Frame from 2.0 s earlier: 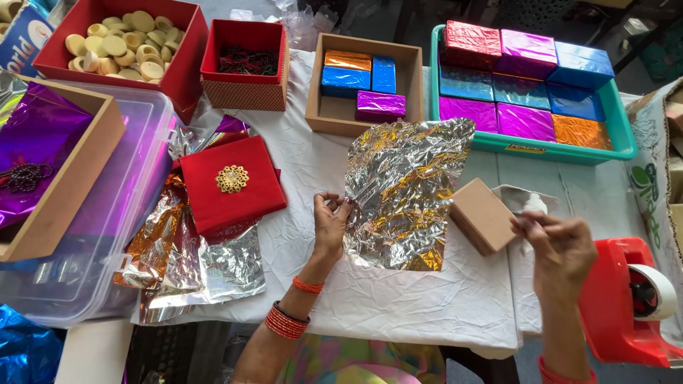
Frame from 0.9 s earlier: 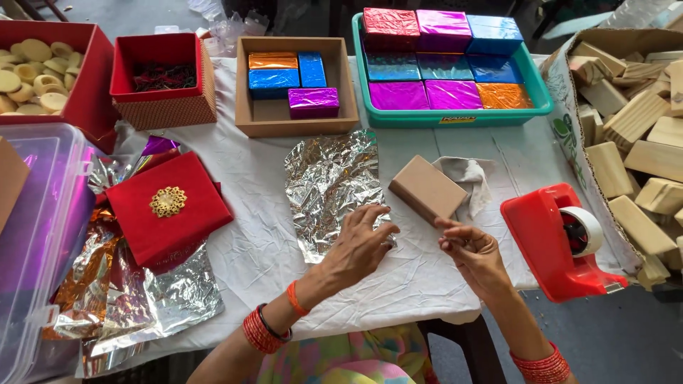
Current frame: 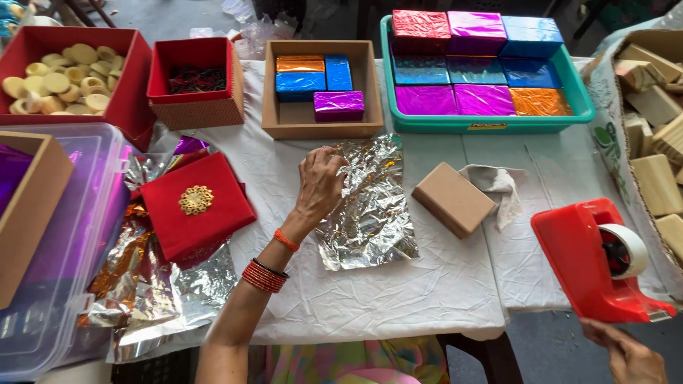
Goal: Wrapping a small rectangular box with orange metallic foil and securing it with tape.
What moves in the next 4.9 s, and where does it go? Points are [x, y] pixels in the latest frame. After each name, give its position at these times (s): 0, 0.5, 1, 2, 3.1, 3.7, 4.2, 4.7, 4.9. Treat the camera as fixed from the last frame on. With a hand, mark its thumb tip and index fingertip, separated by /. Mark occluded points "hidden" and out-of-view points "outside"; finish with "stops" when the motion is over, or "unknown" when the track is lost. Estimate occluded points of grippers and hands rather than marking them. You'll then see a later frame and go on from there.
orange and silver foil sheet: [365, 205] [365, 204] [365, 203] [365, 224] [366, 212] [365, 227] [366, 230] [364, 216] [363, 216]
small brown rectangular box: [454, 199] [454, 199] [449, 195] [360, 221] [355, 228] stops
left hand: [341, 174]/[343, 164] [367, 206]/[362, 173] [382, 232]/[386, 188] [319, 181]/[318, 165] [332, 156]/[321, 152] [319, 225]/[321, 222] [344, 234]/[343, 214] [365, 244]/[368, 232] [356, 242]/[368, 234]
right hand: [606, 338]/[588, 320] [609, 362]/[612, 362] [447, 227]/[471, 177] [365, 255]/[351, 205] [412, 155]/[410, 148] [411, 232]/[408, 225] [427, 231]/[413, 225] [394, 240]/[380, 224] [394, 239]/[381, 228]

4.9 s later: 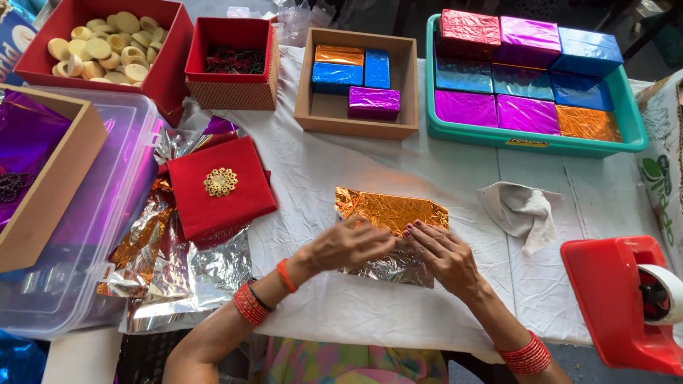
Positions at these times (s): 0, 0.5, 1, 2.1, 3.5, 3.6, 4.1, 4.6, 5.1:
orange and silver foil sheet: [391, 222] [390, 230] [389, 236] [393, 230] [391, 226] [389, 226] [387, 221] stops
left hand: [380, 247]/[393, 241] [342, 229]/[343, 227] [312, 226]/[312, 209] [381, 248]/[390, 238] [385, 252]/[390, 235] [394, 280]/[396, 247] [369, 287]/[386, 250] [365, 253]/[377, 244] [364, 247]/[360, 240]
right hand: [418, 250]/[407, 237] [418, 252]/[408, 239] [420, 254]/[408, 238] [409, 283]/[405, 274] [407, 262]/[407, 254] [406, 256]/[407, 246] [409, 241]/[409, 235] [408, 238]/[409, 233] [414, 235]/[416, 230]

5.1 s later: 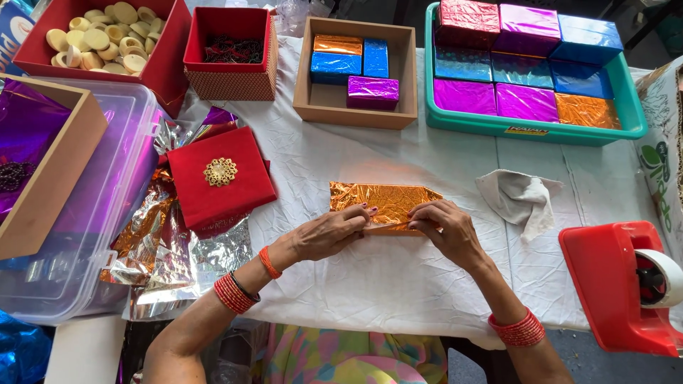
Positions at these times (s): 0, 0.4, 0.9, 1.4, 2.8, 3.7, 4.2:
orange and silver foil sheet: [385, 207] [388, 207] [387, 209] [385, 209] [391, 212] [393, 207] [401, 199]
small brown rectangular box: [388, 210] [388, 210] [388, 210] [388, 210] [391, 214] [392, 208] [400, 201]
left hand: [363, 237]/[359, 229] [363, 232]/[374, 214] [363, 230]/[368, 219] [358, 232]/[359, 217] [384, 239]/[391, 229] [386, 233]/[389, 225] [393, 231]/[396, 220]
right hand: [413, 224]/[415, 219] [414, 223]/[417, 222] [411, 222]/[416, 221] [411, 223]/[418, 225] [445, 207]/[451, 204] [469, 238]/[478, 207] outside

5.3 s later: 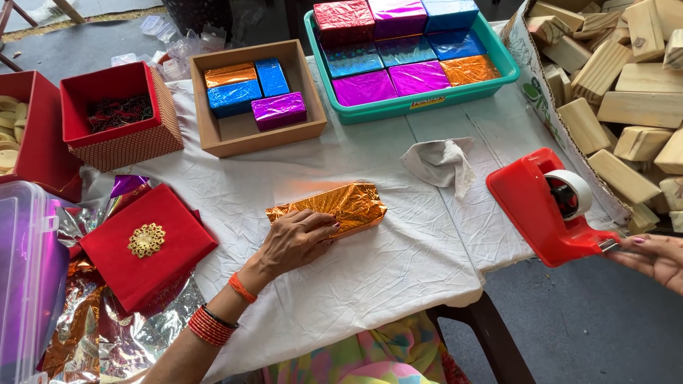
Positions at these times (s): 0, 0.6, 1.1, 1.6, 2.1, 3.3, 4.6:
orange and silver foil sheet: [330, 210] [330, 210] [331, 210] [326, 215] [328, 213] [322, 216] [322, 222]
small brown rectangular box: [332, 211] [332, 212] [333, 211] [328, 216] [330, 214] [323, 218] [322, 223]
left hand: [332, 241]/[334, 230] [332, 242]/[334, 228] [333, 241]/[334, 229] [329, 244]/[332, 231] [330, 241]/[332, 230] [329, 244]/[325, 233] [326, 232]/[322, 208]
right hand: [639, 235]/[624, 240] [627, 251]/[618, 254] [609, 253]/[594, 248] unknown

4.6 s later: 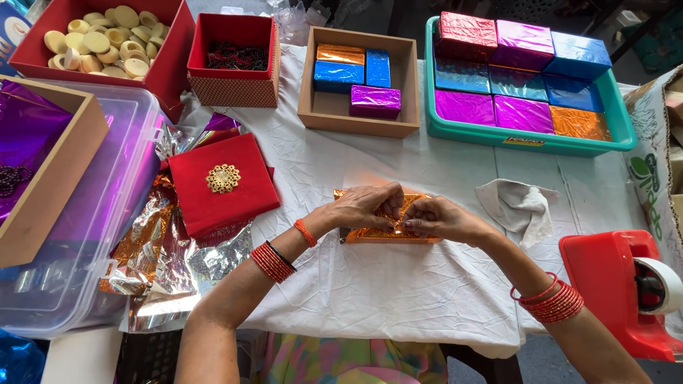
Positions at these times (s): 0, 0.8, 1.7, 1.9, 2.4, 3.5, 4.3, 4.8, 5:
left hand: [390, 230]/[394, 206] [392, 227]/[398, 204] [397, 231]/[408, 218] [397, 229]/[404, 219] [397, 230]/[401, 219] [392, 231]/[400, 221] [388, 230]/[404, 216] [383, 222]/[402, 209] [388, 200]/[398, 189]
right hand: [407, 227]/[405, 227] [427, 227]/[417, 220] [420, 236]/[412, 223] [421, 236]/[411, 224] [430, 230]/[419, 223] [405, 282]/[407, 243] [395, 267]/[404, 229] [404, 252]/[417, 202] [406, 256]/[411, 185]

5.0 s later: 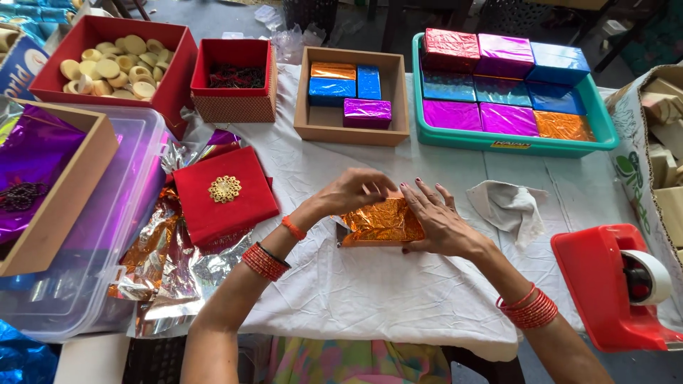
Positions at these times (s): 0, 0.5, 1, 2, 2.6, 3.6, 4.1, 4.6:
orange and silver foil sheet: [382, 221] [383, 232] [388, 231] [394, 206] [396, 217] [402, 217] stops
small brown rectangular box: [384, 222] [384, 230] [390, 229] [395, 205] [398, 212] [403, 211] stops
left hand: [384, 200]/[394, 189] [371, 212]/[368, 212] [375, 191]/[368, 178] [392, 202]/[368, 155] [398, 231]/[379, 192] [416, 220]/[391, 195] [415, 218]/[389, 194] [412, 215]/[390, 193]
right hand: [404, 254]/[406, 185] [416, 221]/[374, 197] [430, 207]/[434, 188] [422, 195]/[437, 165] [417, 226]/[429, 188] [426, 201]/[426, 186] [442, 210]/[426, 205] [451, 209]/[459, 187]

